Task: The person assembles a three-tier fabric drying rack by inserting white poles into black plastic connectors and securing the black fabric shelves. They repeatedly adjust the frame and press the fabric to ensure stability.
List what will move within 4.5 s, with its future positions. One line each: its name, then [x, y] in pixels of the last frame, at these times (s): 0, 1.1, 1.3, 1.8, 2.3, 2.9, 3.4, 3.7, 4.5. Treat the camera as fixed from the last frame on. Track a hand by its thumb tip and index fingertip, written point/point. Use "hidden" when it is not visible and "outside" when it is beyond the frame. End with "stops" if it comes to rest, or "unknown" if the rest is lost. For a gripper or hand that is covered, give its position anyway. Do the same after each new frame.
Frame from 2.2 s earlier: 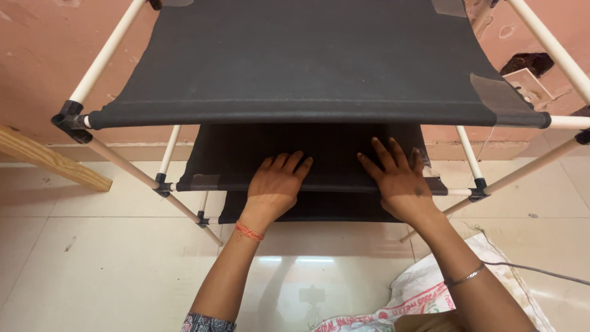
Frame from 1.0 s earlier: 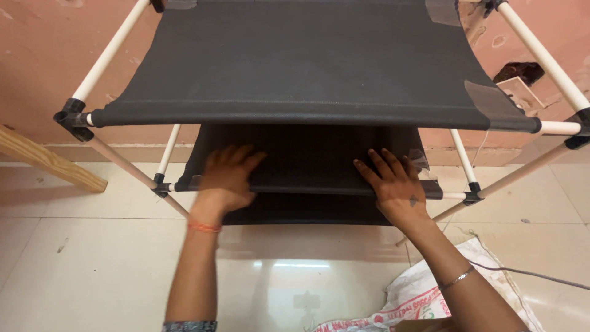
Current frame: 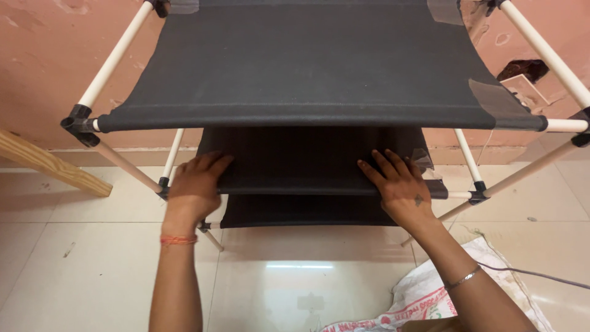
left hand: [213, 186]/[232, 156] [222, 169]/[211, 176] [225, 172]/[211, 177] [226, 186]/[220, 180] [230, 180]/[217, 184] [247, 184]/[250, 181] [242, 176]/[245, 188] [245, 177]/[248, 182] [263, 177]/[267, 189]
right hand: [389, 184]/[361, 160] [388, 185]/[361, 162] [389, 186]/[361, 162] [390, 187]/[362, 162] [389, 186]/[361, 162] [339, 199]/[329, 183] [336, 199]/[335, 185] [340, 199]/[333, 179] [341, 204]/[334, 183]

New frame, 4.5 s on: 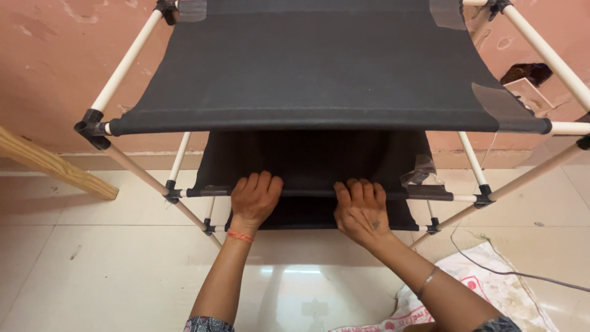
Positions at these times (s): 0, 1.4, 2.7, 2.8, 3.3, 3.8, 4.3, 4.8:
left hand: [267, 176]/[271, 188] [291, 192]/[281, 180] [285, 193]/[293, 163] stops
right hand: [343, 203]/[337, 182] [355, 189]/[345, 179] [393, 201]/[416, 139] [395, 200]/[425, 148] [410, 198]/[432, 161] [415, 185]/[442, 159] [419, 186]/[445, 154] [414, 187]/[441, 156]

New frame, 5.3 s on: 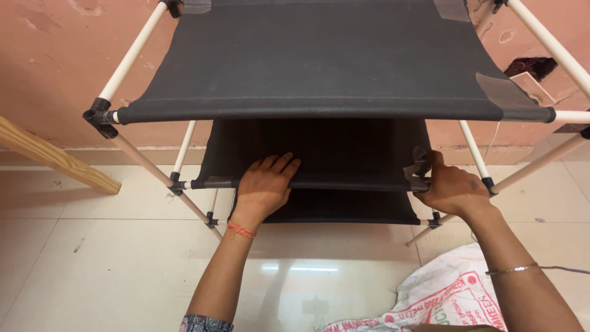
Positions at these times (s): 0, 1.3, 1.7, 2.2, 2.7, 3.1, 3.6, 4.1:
left hand: [287, 186]/[296, 160] [285, 185]/[295, 159] [285, 186]/[296, 159] [284, 186]/[295, 159] [260, 189]/[264, 159] [220, 177]/[221, 172] [229, 190]/[221, 170] [196, 134]/[192, 137]
right hand: [412, 185]/[437, 153] [467, 154]/[465, 127] [465, 147]/[466, 130] [468, 149]/[466, 128] [466, 147]/[464, 126] [469, 150]/[465, 126] [467, 147]/[465, 126] [473, 151]/[469, 125]

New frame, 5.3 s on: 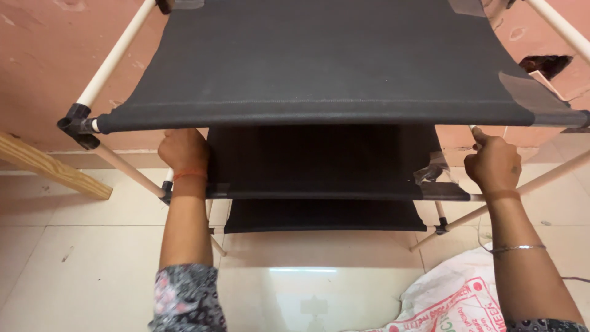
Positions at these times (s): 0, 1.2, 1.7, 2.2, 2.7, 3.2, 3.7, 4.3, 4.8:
left hand: [191, 135]/[188, 134] [171, 165]/[182, 175] [169, 164]/[181, 176] [164, 162]/[180, 169] [160, 164]/[177, 169] [160, 167]/[176, 174] [173, 164]/[177, 184] [169, 166]/[181, 177] [166, 184]/[161, 170]
right hand: [478, 155]/[475, 127] [479, 150]/[473, 126] [478, 151]/[473, 127] [458, 141]/[459, 133] [514, 194]/[528, 195] [500, 168]/[486, 169] [487, 167]/[483, 183] [486, 165]/[481, 180] [503, 181]/[472, 178]

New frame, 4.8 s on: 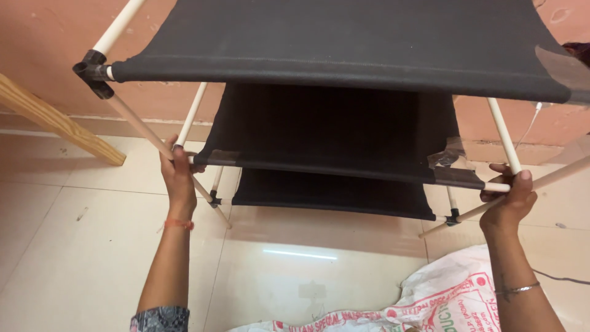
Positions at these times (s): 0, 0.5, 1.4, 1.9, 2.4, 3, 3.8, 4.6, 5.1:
left hand: [179, 148]/[175, 136] [222, 209]/[222, 192] [220, 210]/[217, 189] [221, 215]/[219, 190] [223, 215]/[216, 190] [222, 216]/[218, 190] [224, 214]/[218, 188] [224, 214]/[218, 188] [228, 212]/[218, 186]
right hand: [529, 173]/[495, 170] [446, 226]/[450, 205] [448, 226]/[452, 205] [449, 227]/[452, 205] [450, 227]/[453, 206] [449, 226]/[453, 205] [445, 228]/[453, 203] [445, 226]/[455, 203] [441, 224]/[453, 202]

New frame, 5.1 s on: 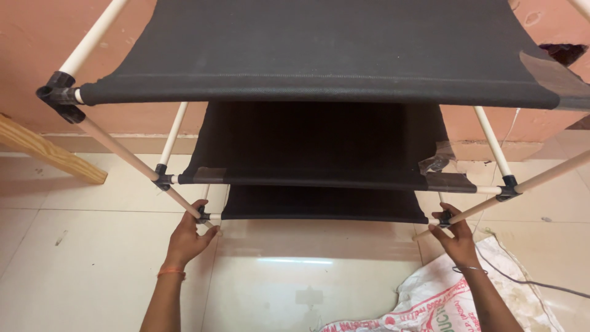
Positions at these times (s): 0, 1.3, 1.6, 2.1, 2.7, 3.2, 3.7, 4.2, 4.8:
left hand: [217, 228]/[204, 202] [206, 209]/[207, 203] [192, 203]/[192, 194] [189, 202]/[184, 197] [182, 200]/[158, 174] [158, 170]/[167, 161] [158, 169]/[166, 163] [126, 167]/[146, 147] [118, 159]/[143, 163]
right hand: [431, 227]/[442, 205] [444, 214]/[446, 207] [474, 198]/[481, 189] [480, 201]/[489, 190] [503, 196]/[525, 176] [511, 179]/[506, 176] [513, 180]/[507, 178] [556, 181]/[535, 169] [561, 171]/[535, 180]

